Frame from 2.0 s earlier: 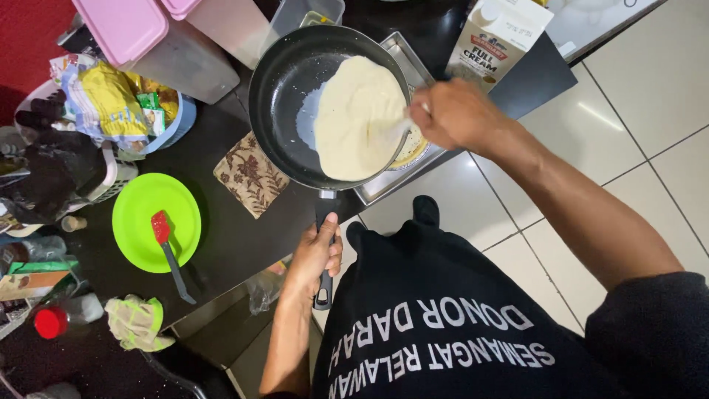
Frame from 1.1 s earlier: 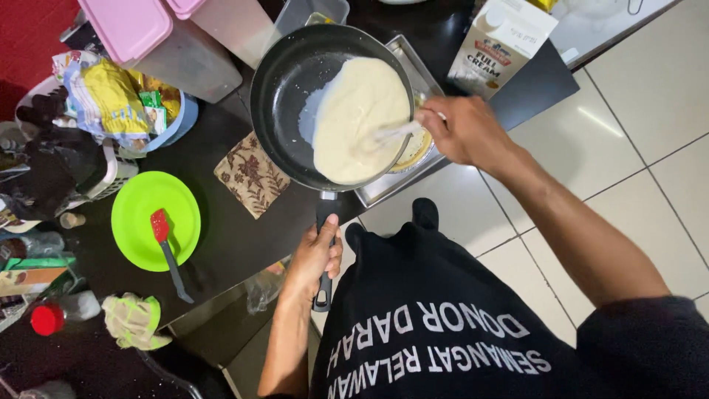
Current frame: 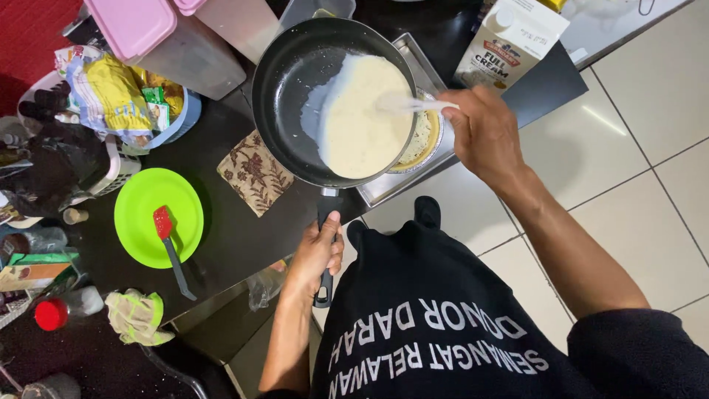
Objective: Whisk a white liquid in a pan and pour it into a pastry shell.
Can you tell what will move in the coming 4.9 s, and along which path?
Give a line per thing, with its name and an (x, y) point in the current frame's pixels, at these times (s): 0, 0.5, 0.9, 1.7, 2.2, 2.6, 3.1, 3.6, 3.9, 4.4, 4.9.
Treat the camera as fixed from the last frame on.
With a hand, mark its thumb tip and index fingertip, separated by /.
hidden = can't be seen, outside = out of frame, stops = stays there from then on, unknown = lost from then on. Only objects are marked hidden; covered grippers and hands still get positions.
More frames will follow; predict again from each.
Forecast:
black frying pan: (335, 103) (331, 103) (333, 104) (346, 104) (348, 102) (351, 101) (356, 101) (354, 101) (352, 100) stops
white whisk: (419, 105) (434, 112) (436, 113) (438, 121) stops
right hand: (449, 107)/(443, 98) (464, 118)/(462, 110) (466, 119)/(461, 111) (466, 127)/(460, 119) (464, 127)/(459, 120) stops

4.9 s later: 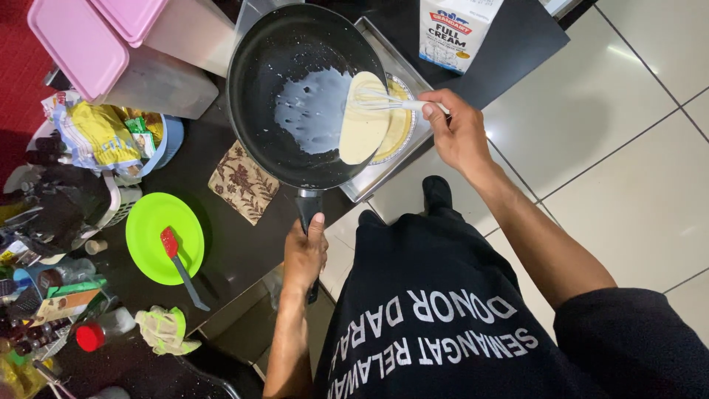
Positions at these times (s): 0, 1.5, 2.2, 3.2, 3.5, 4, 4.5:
black frying pan: (308, 96) (300, 96) (299, 96) (304, 95) (296, 98) (254, 93) (205, 80)
white whisk: (400, 103) (396, 98) (394, 97) (395, 96) (396, 94) (362, 73) (317, 47)
left hand: (320, 216)/(319, 234) (314, 217)/(314, 236) (313, 216)/(313, 232) (314, 217)/(314, 235) (310, 218)/(314, 235) (275, 229)/(285, 246) (232, 226)/(251, 245)
right hand: (425, 106)/(420, 99) (423, 99)/(420, 91) (422, 99)/(418, 92) (424, 99)/(419, 90) (425, 96)/(417, 92) (405, 70)/(395, 60) (366, 45)/(354, 32)

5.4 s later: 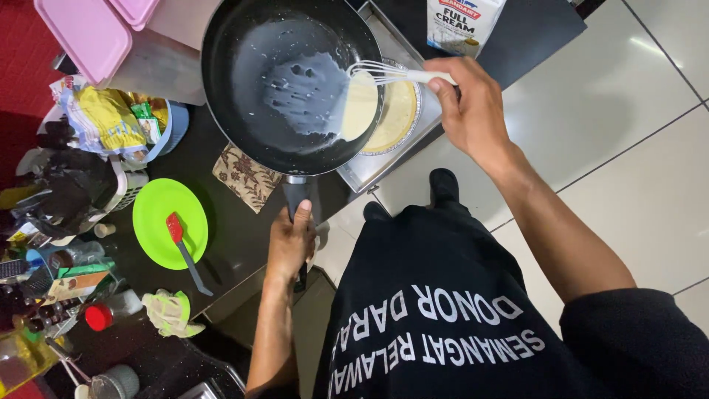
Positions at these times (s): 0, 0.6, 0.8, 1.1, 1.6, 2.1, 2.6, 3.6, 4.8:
black frying pan: (292, 81) (304, 81) (310, 80) (320, 80) (308, 75) (245, 65) (228, 59) (230, 63) (224, 64)
white whisk: (402, 74) (401, 81) (402, 82) (402, 81) (407, 78) (426, 61) (401, 90) (384, 104) (393, 110)
left hand: (305, 202)/(306, 224) (310, 202)/(308, 216) (311, 202)/(305, 216) (313, 202)/(303, 214) (307, 203)/(305, 217) (266, 214)/(276, 232) (255, 216)/(270, 234) (259, 211)/(274, 229) (257, 209)/(272, 228)
right hand: (433, 80)/(428, 66) (430, 87)/(425, 74) (430, 87)/(426, 74) (431, 87)/(426, 74) (439, 83)/(433, 71) (465, 67)/(452, 62) (427, 95)/(423, 83) (403, 110)/(394, 98) (416, 118)/(403, 106)

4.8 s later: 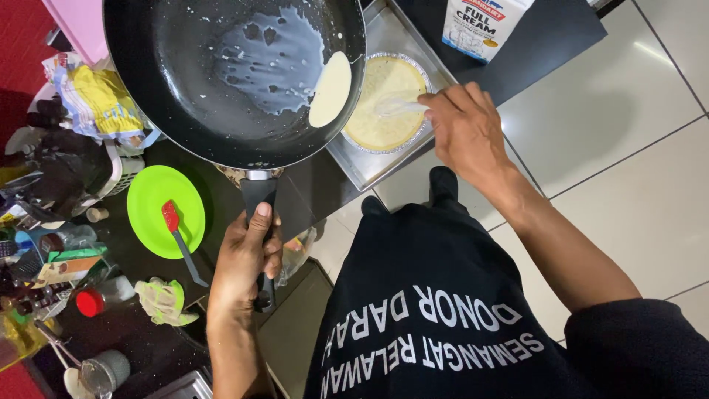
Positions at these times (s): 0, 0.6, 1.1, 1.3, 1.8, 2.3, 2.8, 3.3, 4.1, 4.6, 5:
black frying pan: (234, 47) (237, 47) (239, 46) (239, 48) (231, 48) (248, 59) (231, 52) (225, 58) (230, 58) (230, 54) (228, 52)
white whisk: (408, 106) (407, 88) (418, 105) (421, 110) (422, 97) (439, 99) (430, 112) (416, 126) (419, 125) (420, 119) (408, 116)
right hand: (431, 117)/(419, 104) (427, 98)/(418, 84) (444, 114)/(434, 99) (447, 117)/(436, 103) (451, 109)/(445, 96) (466, 111)/(463, 98) (461, 116)/(454, 104) (444, 129)/(434, 119) (445, 129)/(436, 119) (448, 130)/(433, 118) (434, 125)/(422, 114)

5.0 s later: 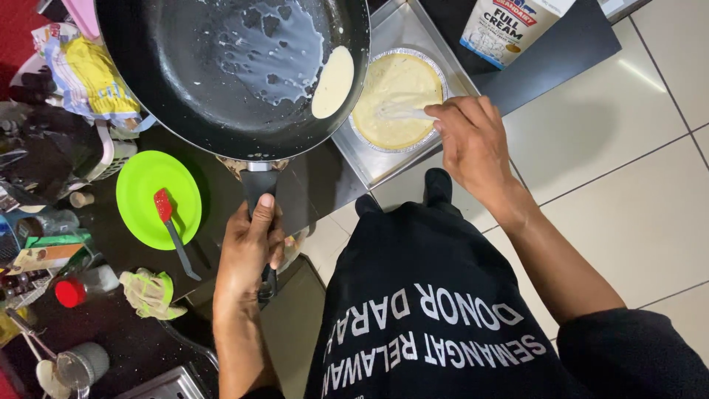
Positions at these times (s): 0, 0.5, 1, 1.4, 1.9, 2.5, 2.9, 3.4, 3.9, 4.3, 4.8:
black frying pan: (233, 33) (230, 25) (234, 33) (250, 48) (277, 85) (228, 104) (186, 127) (174, 136) (151, 136) (155, 131) (166, 129)
white whisk: (413, 113) (435, 88) (447, 103) (446, 95) (315, 143) (292, 134) (256, 153) (244, 158) (224, 159) (227, 157) (236, 156)
left hand: (265, 195)/(276, 217) (266, 191)/(277, 213) (266, 193)/(277, 214) (275, 196)/(285, 213) (296, 213)/(307, 231) (269, 234)/(285, 248) (241, 255)/(260, 266) (229, 257)/(250, 270) (209, 258)/(230, 269) (208, 254)/(230, 266) (217, 254)/(237, 267)
right hand: (439, 124)/(428, 112) (462, 107)/(457, 90) (476, 117)/(478, 99) (477, 113)/(478, 101) (345, 163)/(344, 146) (446, 131)/(459, 116) (478, 108)/(503, 94) (371, 192)/(373, 180) (344, 167)/(341, 149) (351, 168)/(348, 158) (368, 183)/(362, 173)

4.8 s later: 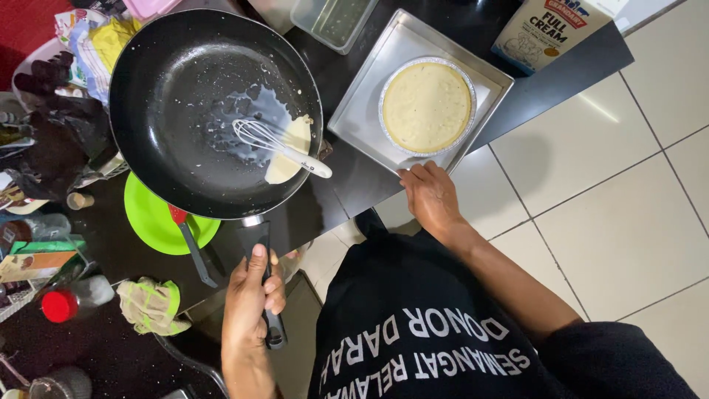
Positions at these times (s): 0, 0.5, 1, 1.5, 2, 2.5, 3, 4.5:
black frying pan: (216, 114) (208, 112) (212, 111) (216, 113) (228, 112) (239, 109) (242, 106) (254, 89)
white whisk: (281, 147) (277, 145) (281, 145) (286, 145) (299, 139) (308, 136) (311, 134) (322, 119)
square metal baking tray: (420, 103) (407, 112) (402, 111) (406, 108) (416, 104) (423, 101) stops
pastry shell in foil tin: (427, 106) (414, 112) (410, 107) (412, 106) (418, 105) stops
left hand: (256, 247)/(274, 262) (255, 246)/(276, 260) (259, 245)/(286, 255) (269, 246)/(292, 255) (289, 243)/(309, 254) (296, 239)/(315, 251) (299, 237)/(316, 250) (304, 224)/(319, 239)
right hand: (404, 183)/(398, 174) (426, 185)/(418, 182) (453, 172)/(442, 169) (455, 165)/(452, 158) (465, 120)/(470, 97) (470, 118)/(474, 97) (466, 123)/(470, 108) (416, 101)/(412, 90)

